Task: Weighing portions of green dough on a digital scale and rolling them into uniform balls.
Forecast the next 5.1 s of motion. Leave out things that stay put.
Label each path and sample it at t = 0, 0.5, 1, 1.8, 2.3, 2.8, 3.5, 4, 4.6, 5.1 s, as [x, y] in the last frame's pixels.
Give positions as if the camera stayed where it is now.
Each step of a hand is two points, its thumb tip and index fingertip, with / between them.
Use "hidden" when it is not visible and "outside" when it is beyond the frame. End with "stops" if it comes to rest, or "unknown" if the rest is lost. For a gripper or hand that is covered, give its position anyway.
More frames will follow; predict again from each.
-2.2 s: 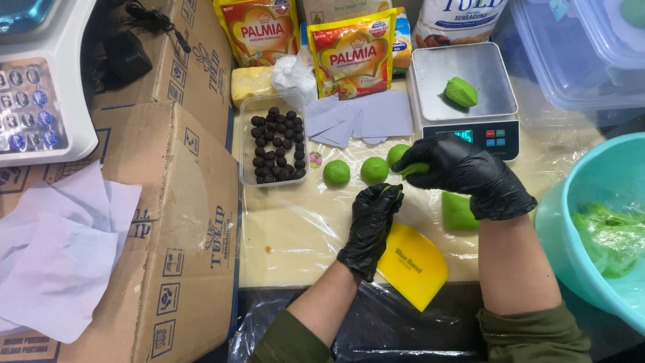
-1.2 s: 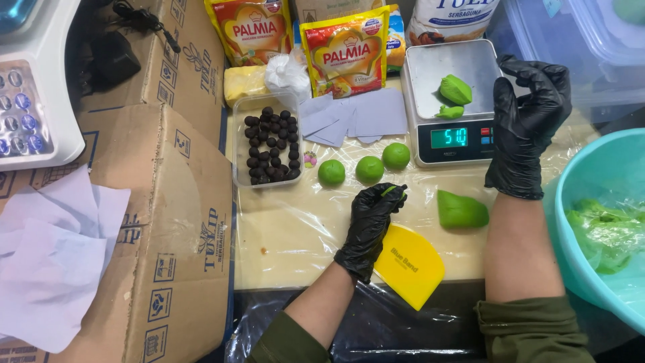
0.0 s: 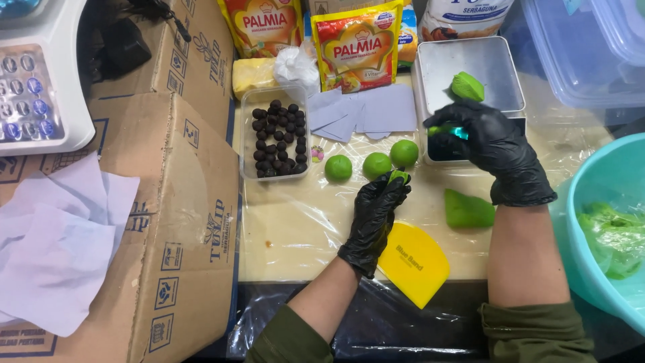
small green dough piece: [438, 130] [404, 176] [415, 172] [456, 98] [456, 98] [456, 98] [449, 94] [447, 97] [410, 158] [411, 181]
green dough scrap: [398, 176] [386, 182] [395, 182] [402, 187] [403, 188] [403, 188] [404, 184] [407, 184] [403, 183] [393, 184]
left hand: [399, 182]/[399, 169] [400, 179]/[393, 175] [406, 180]/[402, 178] [412, 191]/[415, 183] [412, 191]/[415, 184] [412, 192]/[415, 183] [408, 188]/[412, 176] [403, 182]/[408, 174] [402, 176]/[404, 174] [405, 182]/[404, 182]
right hand: [439, 131]/[433, 120] [392, 191]/[390, 186] [410, 186]/[407, 174] [521, 65]/[524, 49] [548, 63]/[546, 52] [540, 64]/[536, 55] [445, 105]/[464, 105] [442, 108]/[454, 84] [406, 172]/[398, 148] [403, 188]/[400, 178]

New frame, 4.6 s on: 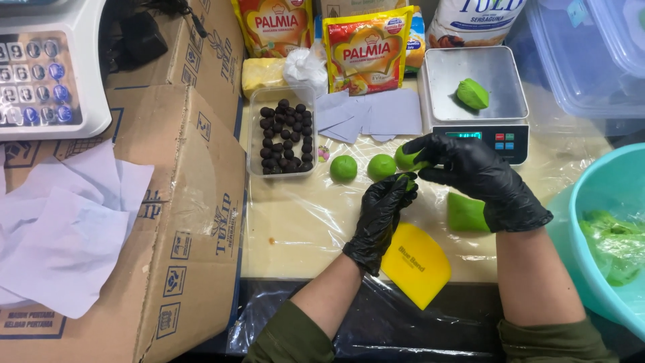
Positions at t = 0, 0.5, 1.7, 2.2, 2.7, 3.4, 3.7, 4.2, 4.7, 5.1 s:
green dough portion: [472, 95] [472, 95] [472, 95] [472, 95] [466, 94] [500, 82] [450, 193] hidden hidden hidden
small green dough piece: [417, 158] [418, 180] [445, 107] [445, 107] [442, 107] hidden hidden hidden hidden hidden
green dough scrap: [408, 184] [398, 184] [404, 193] [404, 193] [407, 193] [446, 238] [417, 222] [373, 199] [384, 209] [383, 208]
yellow dough scraper: [414, 263] [414, 263] [414, 263] [414, 263] [414, 263] [412, 268] [394, 275] [353, 265] stops
left hand: [408, 176]/[410, 175] [410, 182]/[409, 183] [417, 196]/[418, 190] [416, 196]/[418, 190] [425, 197]/[420, 194] [453, 246]/[447, 239] [437, 264]/[433, 257] [388, 197]/[380, 193] [398, 205]/[389, 207] [397, 206]/[389, 209]
right hand: [412, 173]/[405, 148] [410, 187]/[407, 178] [564, 63]/[559, 57] [512, 79]/[518, 62] [439, 112]/[467, 74] [479, 80]/[495, 61] [434, 185]/[432, 179] [403, 219]/[411, 217] [410, 253]/[411, 244] [404, 272]/[401, 257]

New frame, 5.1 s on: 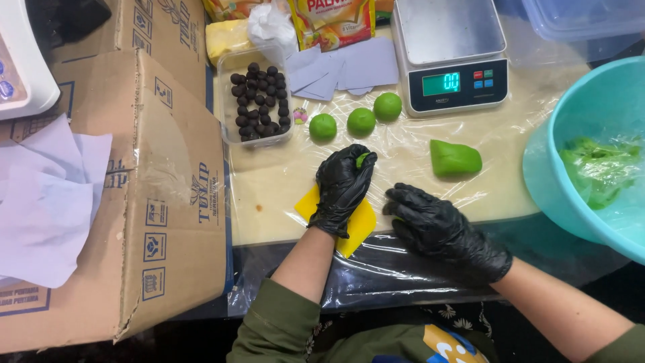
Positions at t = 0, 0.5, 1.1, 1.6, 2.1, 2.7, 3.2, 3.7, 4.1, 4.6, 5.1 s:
green dough portion: hidden [400, 214] [414, 205] [414, 210] [408, 205] [394, 178] [401, 178] [398, 184] [401, 192] [389, 189] [400, 188]
right hand: [387, 219]/[384, 205] [388, 215]/[383, 196] [397, 204]/[399, 194] [399, 212]/[400, 202] [395, 207]/[392, 192] [380, 185]/[384, 167] [387, 179]/[390, 168] [383, 189]/[385, 179] [384, 196]/[385, 187] [373, 195]/[377, 181] [383, 188]/[389, 177]

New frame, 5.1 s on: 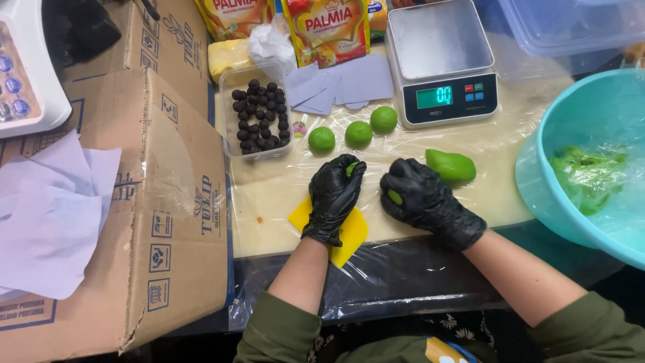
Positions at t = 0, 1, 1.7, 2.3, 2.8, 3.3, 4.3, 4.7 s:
green dough portion: [396, 197] [397, 198] [418, 148] [439, 98] [437, 43] stops
green dough scrap: [352, 168] [352, 168] [351, 168] [353, 168] [354, 167] [354, 168] [354, 148] [354, 152]
left hand: [364, 164]/[357, 163] [364, 164]/[356, 163] [364, 164]/[355, 164] [366, 164]/[358, 166] [362, 161]/[360, 166] [362, 163]/[361, 165] [355, 148]/[355, 144] [358, 151]/[355, 147]
right hand: [380, 198]/[385, 187] [380, 204]/[383, 194] [368, 212]/[368, 195] [420, 114]/[425, 84] [421, 53]/[432, 19] [634, 119]/outside [383, 125]/[381, 103] [352, 156]/[353, 148]

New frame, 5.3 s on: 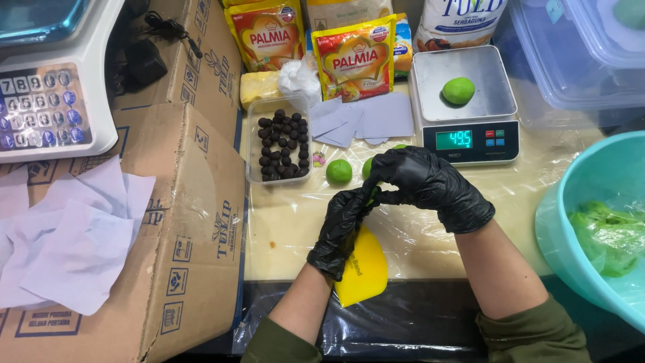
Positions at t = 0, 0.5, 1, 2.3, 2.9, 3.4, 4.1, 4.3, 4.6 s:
green dough portion: [458, 91] [458, 91] [458, 91] [458, 91] [452, 93] [423, 170] [398, 229] stops
green dough scrap: [371, 198] [384, 200] [379, 202] [375, 207] [375, 206] [374, 205] [359, 199] [364, 201] [368, 204]
left hand: [377, 183]/[378, 186] [386, 195]/[384, 198] [387, 205]/[391, 200] [389, 209]/[392, 200] [387, 209]/[391, 199] [396, 205]/[392, 200] [379, 196]/[371, 191] [385, 199]/[377, 195] [385, 202]/[379, 199]
right hand: [369, 200]/[372, 189] [390, 173]/[395, 160] [469, 73]/[477, 71] [545, 42]/[548, 34] [456, 78]/[469, 61] [410, 182]/[407, 152] [383, 230]/[387, 218] [376, 245]/[376, 235] [379, 232]/[383, 222]

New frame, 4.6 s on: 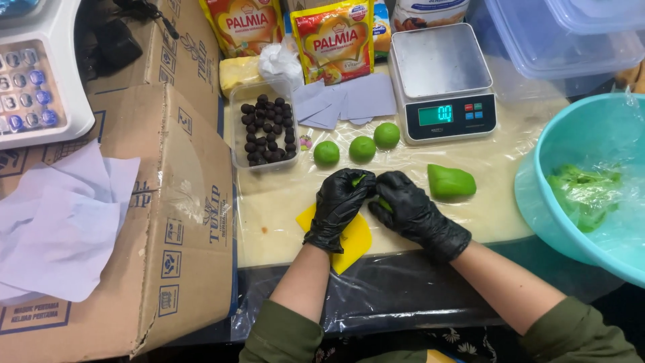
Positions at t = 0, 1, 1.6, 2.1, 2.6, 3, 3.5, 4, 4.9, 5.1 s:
green dough portion: [385, 205] hidden [410, 226] [402, 216] [400, 221] [406, 227] [410, 220] [407, 216] [408, 222] [390, 207]
right hand: [371, 207]/[374, 197] [380, 235]/[383, 231] [395, 227]/[397, 220] [385, 224]/[391, 213] [382, 225]/[387, 218] [388, 229]/[392, 221] [394, 223]/[396, 217] [389, 219]/[390, 211] [391, 223]/[392, 214] [374, 210]/[375, 200]

